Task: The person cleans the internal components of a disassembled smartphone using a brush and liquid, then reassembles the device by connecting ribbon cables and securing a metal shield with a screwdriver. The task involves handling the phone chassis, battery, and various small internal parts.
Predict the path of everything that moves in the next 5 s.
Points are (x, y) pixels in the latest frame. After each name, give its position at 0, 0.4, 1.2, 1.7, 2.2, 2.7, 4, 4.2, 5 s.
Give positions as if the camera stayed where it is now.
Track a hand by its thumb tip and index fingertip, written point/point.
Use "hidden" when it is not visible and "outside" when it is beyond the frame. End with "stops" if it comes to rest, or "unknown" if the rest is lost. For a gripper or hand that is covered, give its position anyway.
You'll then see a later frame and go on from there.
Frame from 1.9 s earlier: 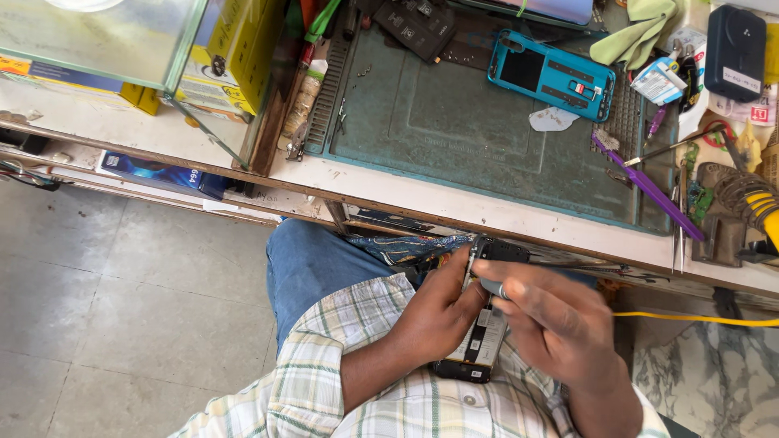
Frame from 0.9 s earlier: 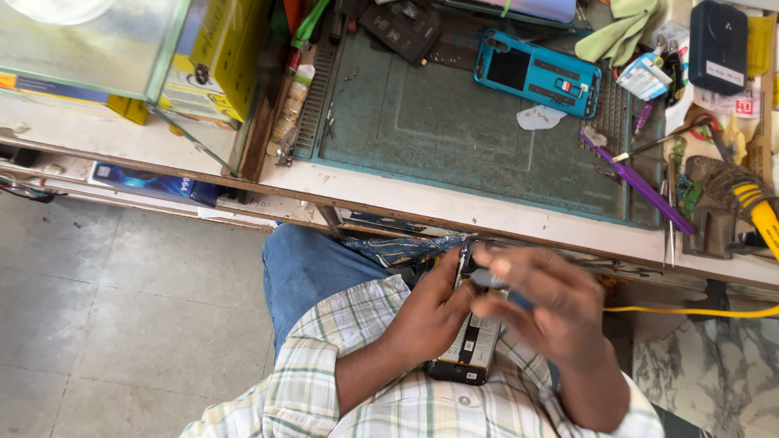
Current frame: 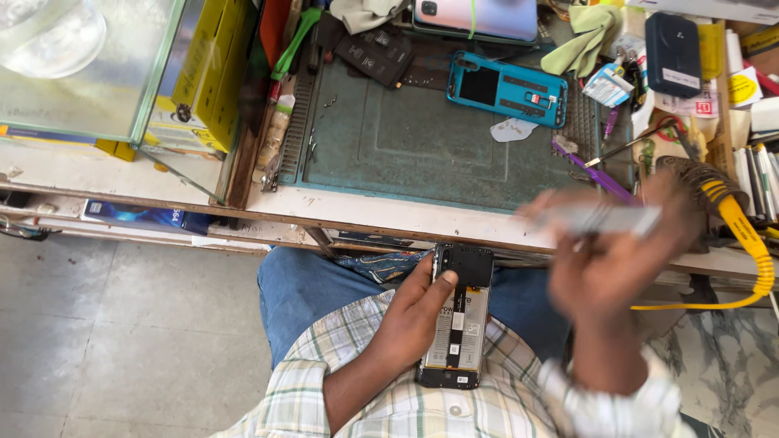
opened smartphone chassis with exposed battery: (456, 316) (460, 316) (447, 311) (441, 308) (445, 316) (446, 317) (446, 317) (447, 324) (444, 328)
gray precision screwdriver: (599, 220) (610, 73) (631, 82) (554, 232) (548, 233) (545, 234) (554, 241) (554, 247) (543, 255)
left hand: (452, 276)/(465, 257) (447, 271)/(466, 257) (453, 270)/(468, 269) (448, 256)/(464, 259) (456, 265)/(469, 261) (457, 267)/(471, 264) (456, 281)/(473, 255) (452, 297)/(477, 252) (455, 299)/(470, 255)
right hand: (553, 219)/(642, 181) (587, 79)/(639, 29) (602, 88)/(666, 49) (541, 240)/(588, 188) (538, 240)/(589, 187) (536, 241)/(588, 189) (538, 245)/(603, 197) (534, 252)/(604, 207) (521, 260)/(591, 218)

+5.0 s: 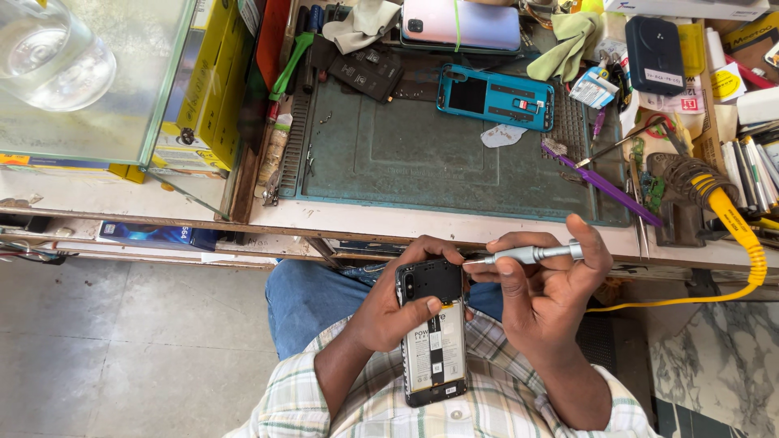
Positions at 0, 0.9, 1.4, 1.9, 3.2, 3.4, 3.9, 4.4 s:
gray precision screwdriver: (525, 255) (516, 256) (503, 267) (500, 268) (497, 267) (501, 262) (621, 131) (577, 92)
right hand: (505, 262)/(567, 217) (495, 263)/(553, 223) (484, 272)/(535, 241) (476, 281)/(513, 241) (476, 282)/(499, 241) (473, 276)/(508, 238) (585, 133)/(664, 94) (555, 99)/(600, 54)

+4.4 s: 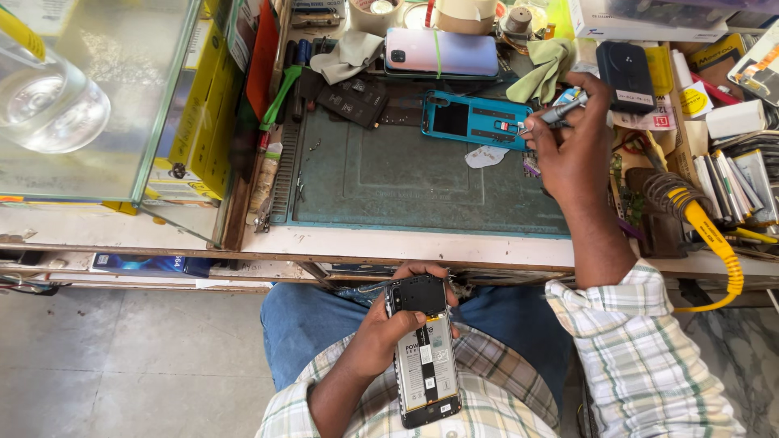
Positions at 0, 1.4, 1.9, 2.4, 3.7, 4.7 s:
opened smartphone chassis with exposed battery: (425, 350) (428, 335) (435, 358) (437, 357) stops
gray precision screwdriver: (554, 113) (589, 140) (470, 269) (462, 270) (462, 262) (458, 293)
left hand: (421, 321)/(440, 272) (435, 301)/(443, 270) (453, 325)/(465, 293) (456, 333)/(468, 299) (457, 333)/(468, 304) (465, 330)/(470, 307)
right hand: (534, 121)/(572, 78) (580, 139)/(581, 130) (462, 274)/(500, 215) (453, 279)/(494, 221) (454, 270)/(496, 212) (445, 293)/(485, 247)

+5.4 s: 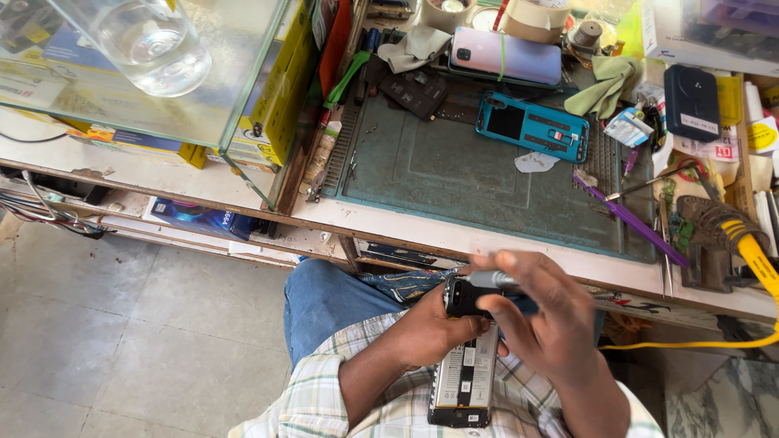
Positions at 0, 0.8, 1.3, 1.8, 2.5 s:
opened smartphone chassis with exposed battery: (467, 352) (466, 359) (463, 362) (443, 301) (452, 233)
gray precision screwdriver: (492, 280) (487, 280) (481, 292) (548, 195) (569, 166)
left hand: (486, 325)/(502, 290) (488, 330)/(506, 305) (481, 327)/(492, 314) (397, 232)/(429, 210) (447, 241)/(412, 155)
right hand: (479, 301)/(505, 257) (471, 298)/(492, 254) (462, 296)/(481, 261) (544, 207)/(545, 177) (454, 286)/(459, 209)

